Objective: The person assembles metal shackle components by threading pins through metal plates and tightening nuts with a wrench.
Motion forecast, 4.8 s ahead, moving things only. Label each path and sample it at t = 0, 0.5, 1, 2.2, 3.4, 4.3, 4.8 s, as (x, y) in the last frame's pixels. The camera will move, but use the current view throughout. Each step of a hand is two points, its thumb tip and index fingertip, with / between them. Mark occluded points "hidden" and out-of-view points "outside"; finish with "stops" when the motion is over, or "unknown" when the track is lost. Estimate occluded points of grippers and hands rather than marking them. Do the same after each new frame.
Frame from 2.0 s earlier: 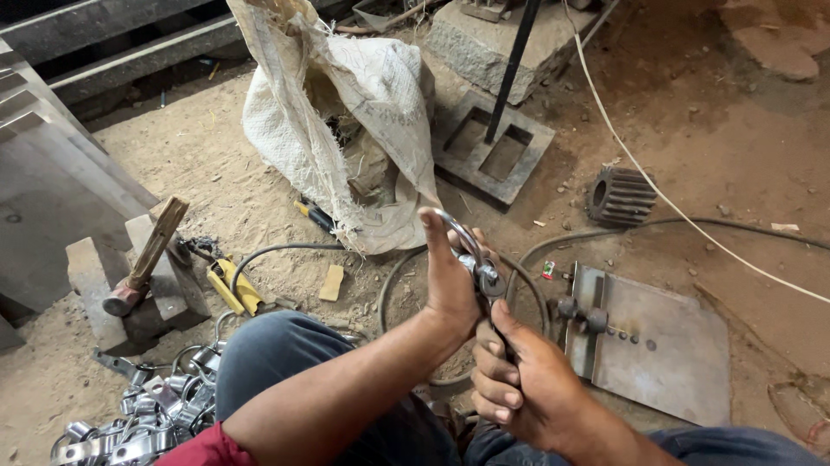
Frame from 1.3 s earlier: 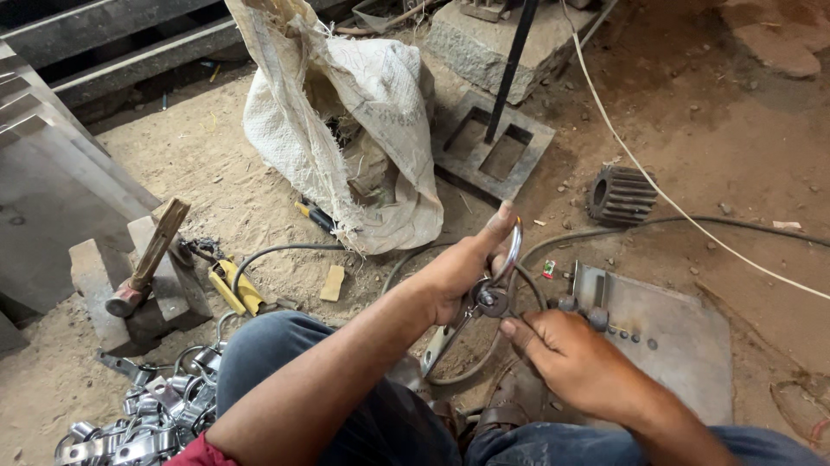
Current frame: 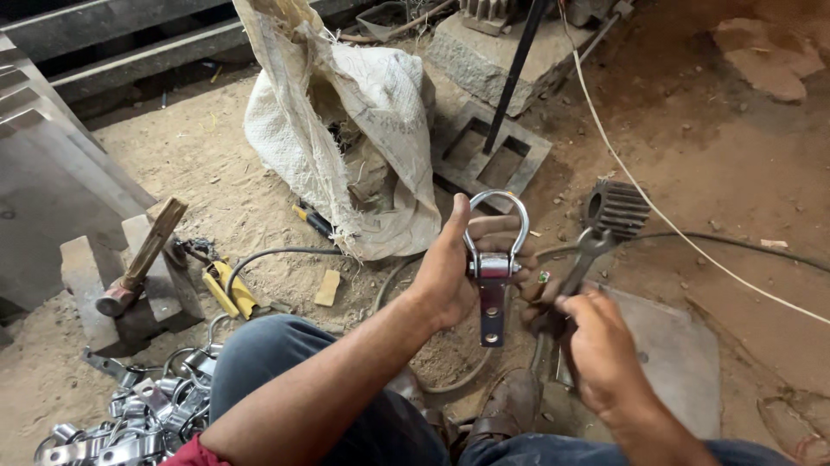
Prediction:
chrome shackle with two-hole plate and bolt: (493, 268) (485, 272) (520, 272) (472, 270) (478, 269) (544, 303) (563, 283)
steel open-ended wrench: (565, 291) (537, 317) (592, 295) (538, 320) (553, 310) (608, 292) (643, 285)
left hand: (453, 194)/(521, 222) (430, 182)/(500, 182) (521, 282)/(535, 252) (422, 177)/(496, 191) (447, 190)/(506, 209) (529, 271)/(549, 256) (535, 266)/(562, 287)
right hand: (564, 298)/(543, 294) (521, 307)/(515, 311) (596, 272)/(568, 283) (523, 311)/(504, 316) (554, 280)/(537, 309) (562, 295)/(575, 286) (601, 285)/(615, 257)

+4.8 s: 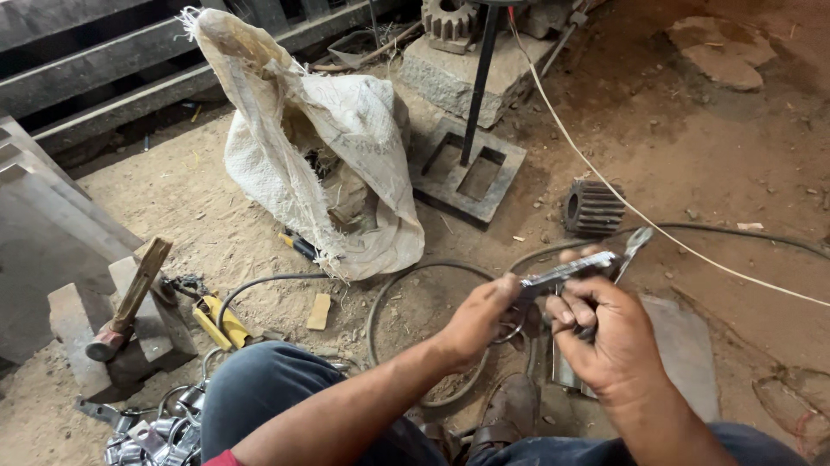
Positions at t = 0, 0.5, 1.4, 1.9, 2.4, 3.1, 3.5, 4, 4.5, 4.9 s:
chrome shackle with two-hole plate and bolt: (538, 285) (463, 272) (476, 290) (478, 292) (474, 290) (468, 284) (466, 270) (456, 266) (454, 267) (483, 266)
steel open-ended wrench: (612, 278) (566, 304) (540, 305) (541, 303) (547, 290) (520, 289) (523, 302) (574, 265) (522, 319) (598, 277)
left hand: (509, 271)/(539, 289) (432, 214)/(490, 226) (478, 246)/(497, 263) (472, 234)/(501, 264) (468, 224)/(510, 258) (427, 221)/(496, 238) (406, 213)/(479, 213) (428, 237)/(456, 188) (404, 226)/(447, 180) (451, 238)/(455, 179)
right hand: (574, 283)/(584, 254) (564, 278)/(531, 283) (518, 300)/(514, 279) (521, 293)/(522, 272) (538, 290)/(533, 275) (542, 305)/(537, 275) (531, 295)/(513, 302) (582, 270)/(572, 296) (522, 297)/(505, 313) (613, 264)/(606, 303)

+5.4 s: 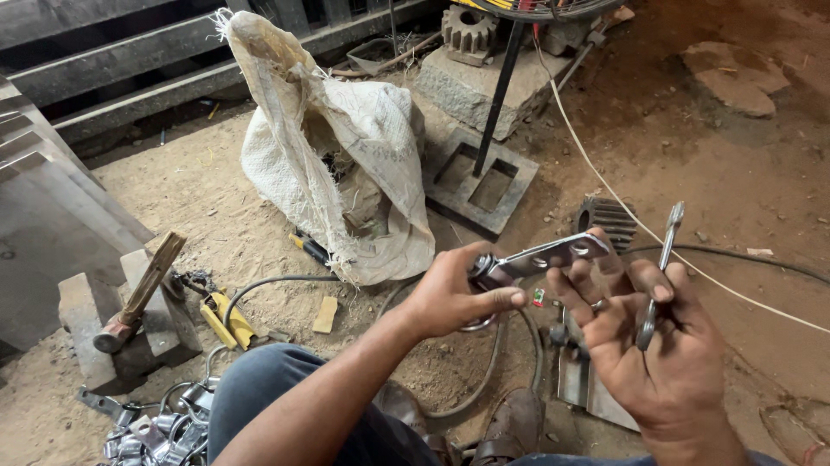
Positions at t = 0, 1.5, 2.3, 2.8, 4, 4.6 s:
chrome shackle with two-hole plate and bolt: (512, 268) (491, 243) (497, 265) (486, 240) (493, 255) (497, 296)
steel open-ended wrench: (660, 274) (532, 280) (552, 281) stops
left hand: (523, 302)/(507, 273) (490, 295)/(513, 246) (480, 247)/(510, 262) (481, 255)/(498, 227) (478, 282)/(501, 222) (468, 287)/(499, 252)
right hand: (678, 258)/(668, 298) (542, 302)/(547, 309) (533, 295)/(516, 298) (528, 296)/(508, 301) (529, 295)/(507, 299) (529, 301)/(514, 306)

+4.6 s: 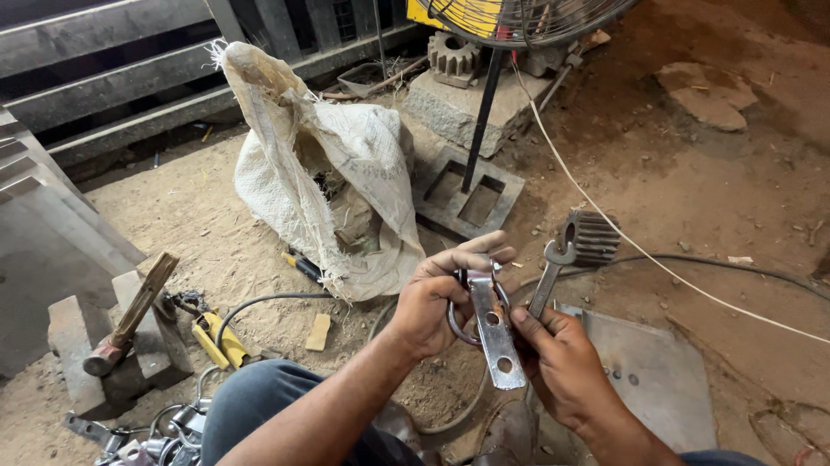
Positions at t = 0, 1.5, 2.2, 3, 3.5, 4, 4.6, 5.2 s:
chrome shackle with two-hole plate and bolt: (486, 311) (470, 302) (473, 283) (463, 311) (458, 314) (458, 317) (469, 303) (477, 292)
steel open-ended wrench: (542, 294) (527, 297) (522, 315) (505, 321) (506, 322) (508, 324) (562, 282) (522, 311)
left hand: (459, 302)/(487, 267) (467, 258)/(480, 266) (482, 271)/(480, 252) (472, 268)/(473, 288) (472, 263)/(480, 279) (469, 261)/(480, 279) (455, 246)/(477, 270) (456, 253)/(475, 255)
right hand: (519, 315)/(504, 320) (537, 305)/(520, 314) (532, 312)/(514, 332) (505, 323)/(507, 356) (505, 320)/(506, 354) (506, 322)/(509, 356) (563, 292)/(546, 303) (527, 307)/(516, 305)

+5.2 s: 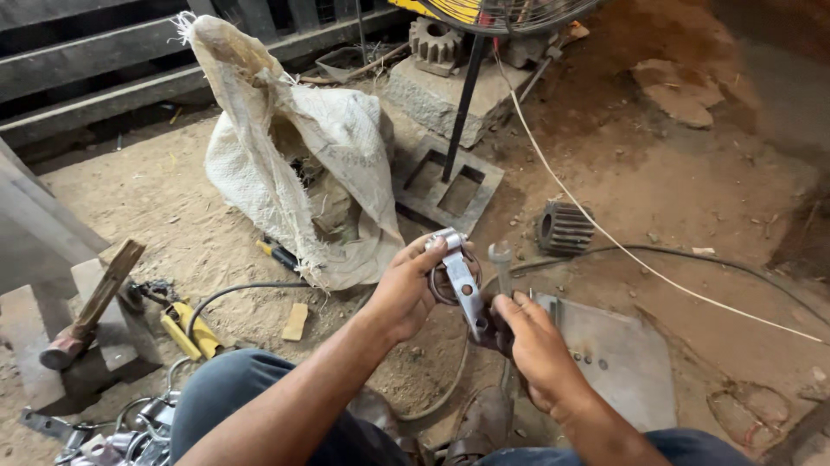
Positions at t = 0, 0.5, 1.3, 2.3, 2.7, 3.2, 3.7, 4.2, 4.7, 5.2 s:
chrome shackle with two-hole plate and bolt: (460, 278) (473, 271) (490, 281) (458, 276) (480, 294) (489, 280) (481, 298) (468, 270) (468, 275) (440, 228)
steel open-ended wrench: (504, 298) (523, 279) (579, 264) (503, 278) (531, 275) (535, 267) (531, 272) (536, 255) (499, 279) (527, 252)
left hand: (440, 238)/(459, 241) (454, 243)/(468, 229) (499, 320)/(495, 303) (439, 245)/(461, 287) (455, 256)/(493, 291) (498, 285)/(496, 300) (485, 274)/(502, 284) (478, 296)/(484, 261) (485, 299)/(495, 262) (452, 247)/(449, 238)
right hand: (510, 293)/(498, 291) (498, 301)/(508, 302) (592, 258)/(555, 266) (511, 303)/(508, 310) (521, 282)/(502, 278) (526, 278)/(508, 276) (527, 279)/(509, 273) (530, 276)/(513, 272) (506, 283)/(516, 285) (525, 271)/(511, 266)

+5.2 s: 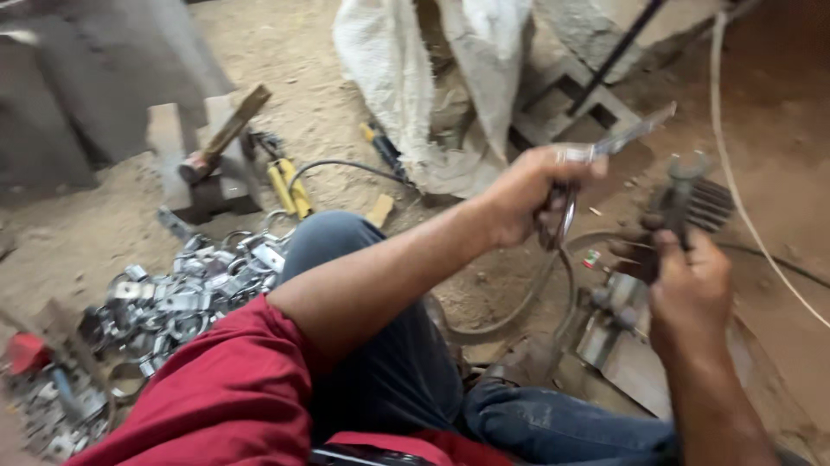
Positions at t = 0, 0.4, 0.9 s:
chrome shackle with two-hole plate and bolt: (584, 155) (231, 150) (186, 281)
left hand: (592, 180)/(588, 170) (206, 151)/(244, 143) (194, 301)/(175, 278)

